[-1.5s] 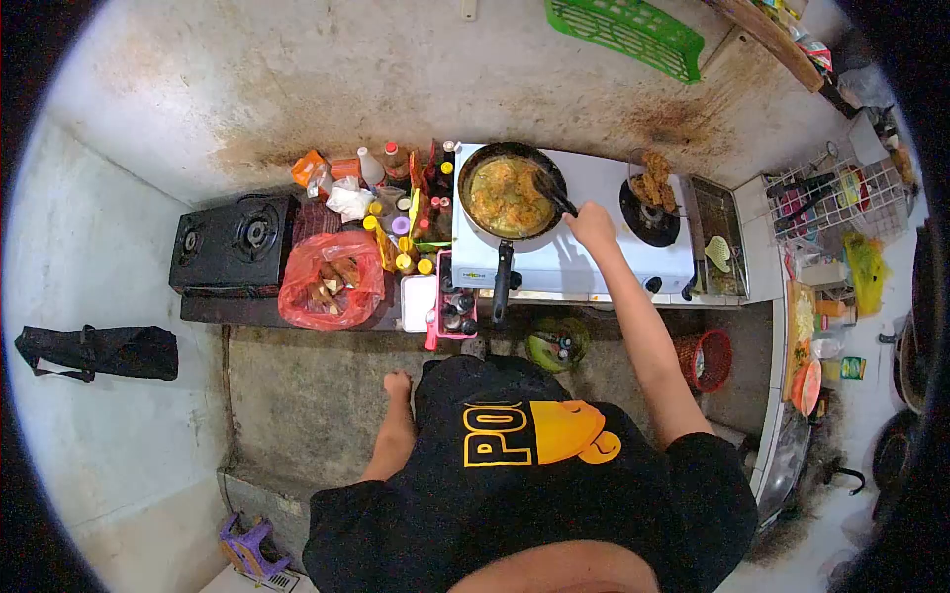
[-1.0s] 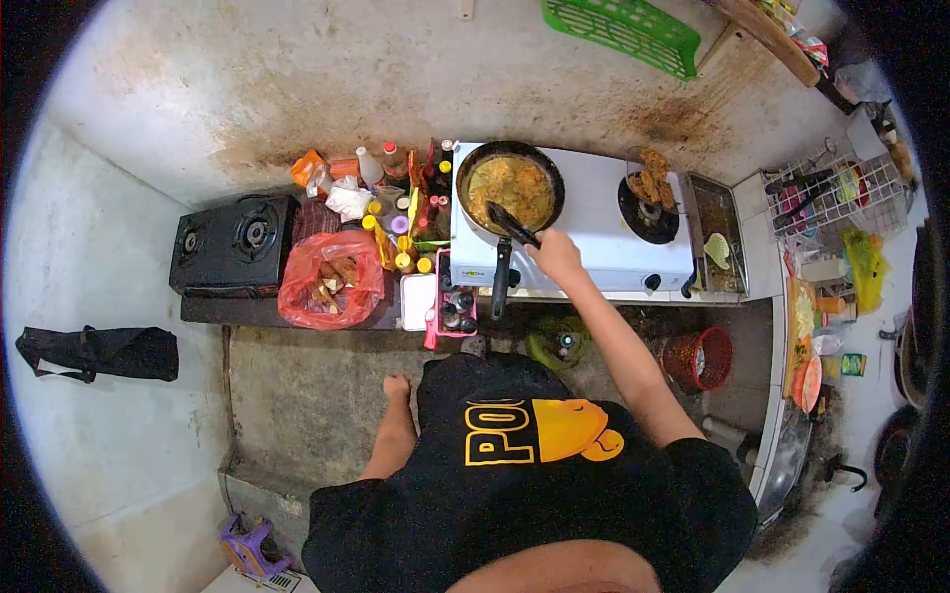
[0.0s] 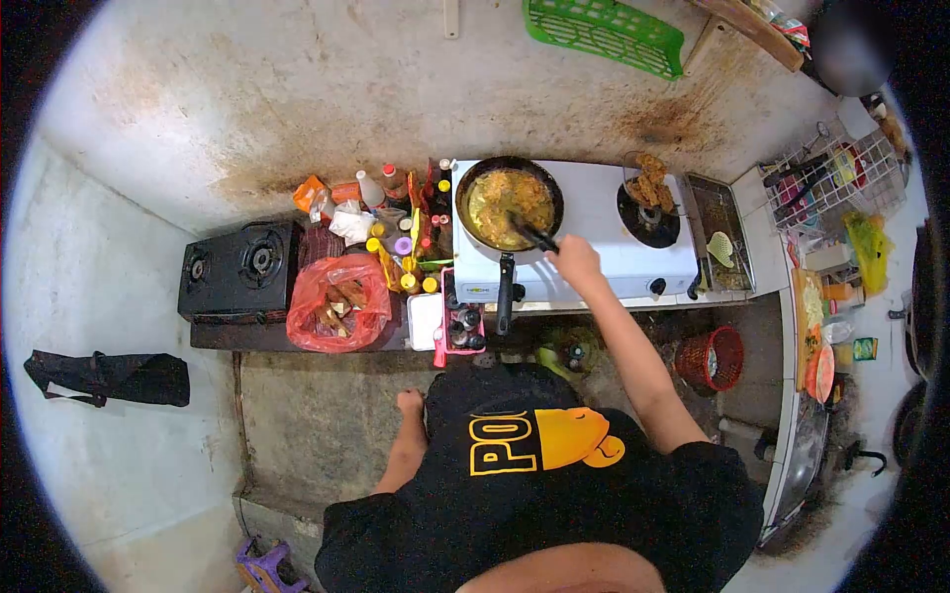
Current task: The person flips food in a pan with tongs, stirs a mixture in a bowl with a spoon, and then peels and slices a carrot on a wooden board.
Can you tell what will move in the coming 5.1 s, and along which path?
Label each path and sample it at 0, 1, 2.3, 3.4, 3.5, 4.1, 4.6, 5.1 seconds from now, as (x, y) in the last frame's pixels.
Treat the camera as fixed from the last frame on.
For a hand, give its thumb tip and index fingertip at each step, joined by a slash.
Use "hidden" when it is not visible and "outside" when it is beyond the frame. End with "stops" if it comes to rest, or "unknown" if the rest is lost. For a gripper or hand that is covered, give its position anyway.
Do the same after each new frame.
black kitchen tongs: (536, 236) (587, 243) (743, 461) (734, 255) (741, 260) (748, 273) stops
left hand: (413, 384)/(415, 393) (412, 387)/(417, 394) (704, 434)/(698, 434) (730, 294)/(723, 298) (720, 296)/(712, 300) (743, 283)/(733, 289) (829, 351)/(822, 350) (822, 359)/(809, 356)
right hand: (550, 257)/(563, 254) (590, 271)/(599, 270) (739, 471)/(728, 472) (732, 256)/(733, 264) (729, 255)/(737, 263) (770, 318)/(772, 314) (820, 403)/(817, 404) (821, 399)/(821, 398)

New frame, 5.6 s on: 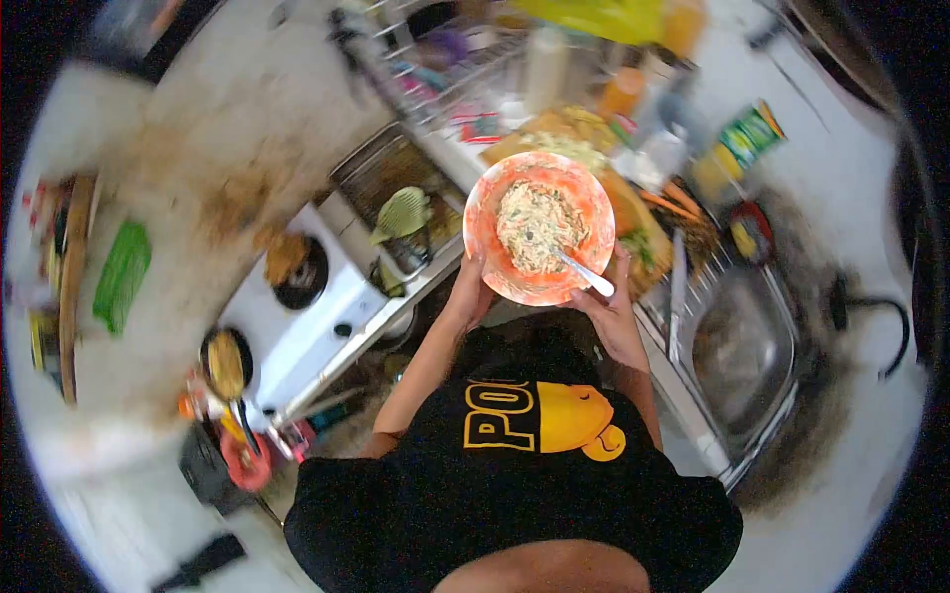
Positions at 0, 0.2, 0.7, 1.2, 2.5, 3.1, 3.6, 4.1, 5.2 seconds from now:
orange bowl of batter: (539, 228) (427, 255) (350, 335) (332, 330) (358, 313) (382, 323) (369, 338) (361, 334) (323, 335)
metal spoon: (582, 270) (582, 270) (365, 340) (338, 330) (368, 274) (372, 277) (396, 289) (417, 285) (357, 278)
left hand: (477, 242)/(497, 228) (378, 285)/(400, 269) (324, 373)/(329, 355) (302, 360)/(312, 341) (319, 338)/(336, 317) (343, 346)/(350, 322) (340, 372)/(341, 348) (337, 370)/(332, 348) (309, 375)/(311, 358)
right hand: (578, 293)/(607, 241) (474, 282)/(479, 237) (374, 336)/(370, 321) (340, 317)/(333, 312) (370, 263)/(370, 257) (374, 279)/(379, 273) (407, 290)/(407, 285) (413, 291)/(415, 285) (331, 298)/(349, 301)

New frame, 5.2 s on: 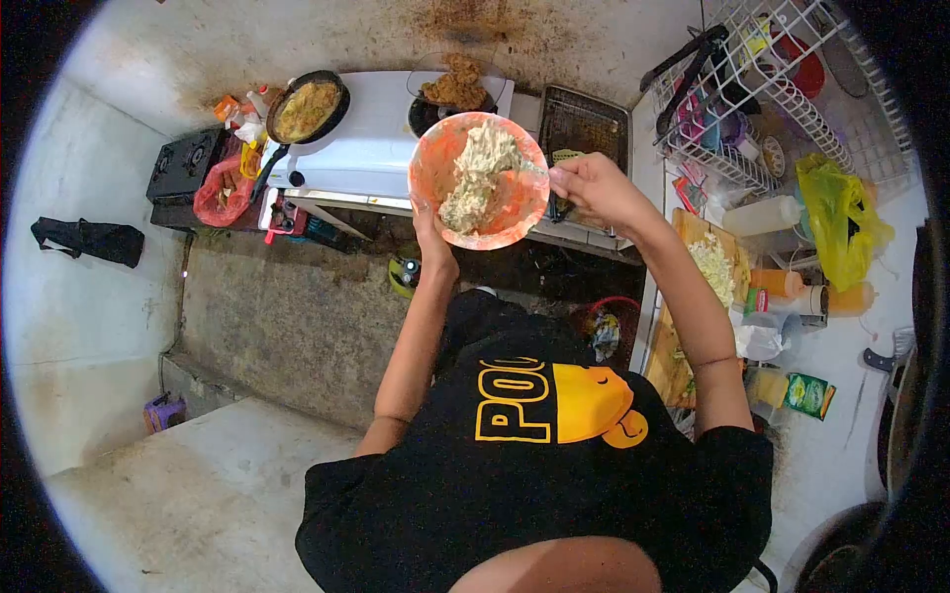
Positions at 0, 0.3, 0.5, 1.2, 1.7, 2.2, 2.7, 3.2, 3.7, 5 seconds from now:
orange bowl of batter: (478, 181) (476, 191) (477, 196) (474, 199) (433, 188) (366, 148) (379, 127) (387, 130) stops
metal spoon: (528, 170) (552, 120) (532, 134) (504, 224) (480, 198) (419, 127) (419, 127) (419, 127) (419, 127) hidden
kitchen knife: hidden hidden hidden hidden hidden hidden hidden (702, 415) (700, 431) (742, 429)
pile of chopped carrot and green onion: (697, 342) (697, 342) (697, 342) (697, 342) (697, 342) (697, 342) (697, 342) (697, 342) (697, 342) (722, 323)
left hand: (418, 194)/(422, 179) (413, 202)/(426, 190) (416, 206)/(427, 195) (411, 217)/(419, 199) (379, 211)/(399, 197) (343, 167)/(343, 161) (357, 144)/(362, 152) (509, 206)/(513, 213) (659, 311)/(666, 307) (706, 358)/(726, 353)
right hand: (550, 174)/(565, 196) (577, 144)/(589, 168) (556, 156)/(566, 158) (527, 248)/(527, 241) (507, 200)/(525, 192) (499, 219)/(502, 220) (505, 232)/(520, 234) (601, 274)/(610, 294) (656, 452)/(662, 463) (703, 436)/(695, 438)

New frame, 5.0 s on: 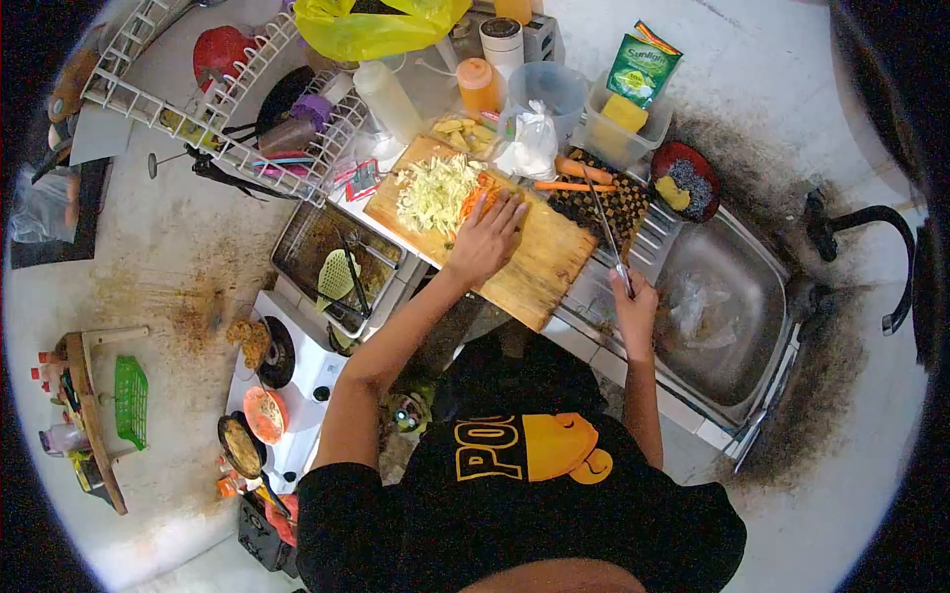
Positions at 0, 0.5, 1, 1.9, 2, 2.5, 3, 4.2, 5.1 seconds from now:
kitchen knife: (609, 233) (544, 236) (508, 208) (525, 231) (547, 235) (565, 260) (567, 253) (460, 201) (531, 226)
pile of shredded cabbage: (436, 193) (434, 187) (429, 189) (418, 194) (431, 188) (431, 188) (431, 188) (414, 193) (442, 208)
pile of chopped carrot and green onion: (481, 202) (486, 213) (475, 217) (487, 233) stops
left hand: (516, 236)/(521, 204) (467, 235)/(442, 205) unknown
right hand: (614, 272)/(619, 275) (560, 268)/(569, 264) (539, 231)/(553, 232) (551, 257)/(564, 255) (567, 260)/(578, 259) (584, 298)/(589, 306) (591, 286)/(598, 293) (493, 214)/(511, 208) (564, 267)/(558, 279)

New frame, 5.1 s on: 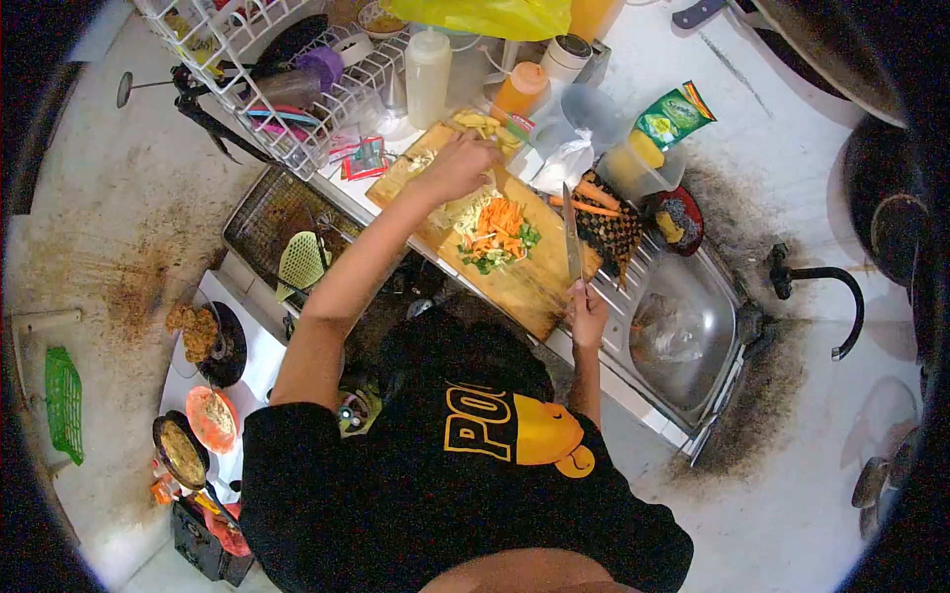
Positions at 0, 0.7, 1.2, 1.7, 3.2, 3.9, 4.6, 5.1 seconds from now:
kitchen knife: (572, 245) (584, 264) (573, 252) (596, 283) (568, 291) stops
left hand: (485, 181)/(499, 162) (482, 167)/(489, 159) (488, 160)/(490, 151) (549, 290)/(555, 282) (545, 306)/(554, 291) (545, 300)/(552, 290) (542, 299)/(549, 288) (536, 295)/(539, 284)
right hand: (579, 284)/(569, 293) (589, 299)/(580, 306) (581, 291)/(576, 298) (603, 320)/(596, 328) (582, 334)/(582, 310) stops

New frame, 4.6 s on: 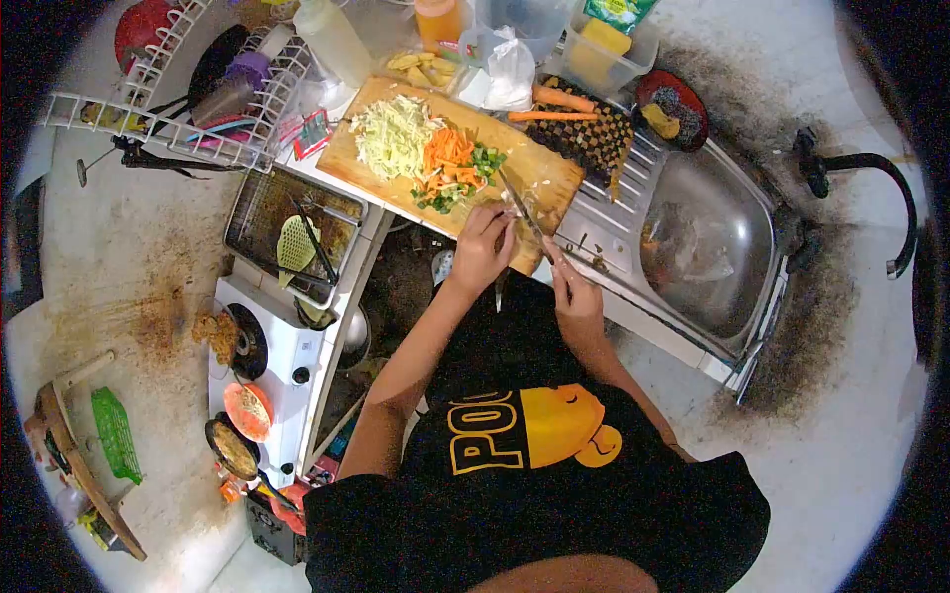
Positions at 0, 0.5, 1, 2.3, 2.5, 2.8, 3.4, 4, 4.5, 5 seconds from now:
kitchen knife: (527, 215) (525, 213) (569, 215) (525, 212) (524, 207) (553, 211) (710, 263) (730, 315) (723, 292) (642, 218)
left hand: (509, 227)/(512, 214) (502, 224)/(500, 211) (520, 229)/(512, 198) (392, 148)/(405, 138) (396, 158)/(407, 142) (491, 223)/(505, 202) (611, 270)/(609, 232) (715, 272)/(716, 266) (569, 125)/(571, 115) (562, 104)/(563, 94)
right hand: (553, 269)/(549, 238) (556, 265)/(550, 236) (585, 274)/(585, 247) (510, 267)/(528, 246) (515, 263)/(520, 252) (555, 265)/(543, 253) (689, 301)/(680, 292) (724, 330)/(715, 321) (703, 319)/(708, 304) (640, 262)/(652, 237)

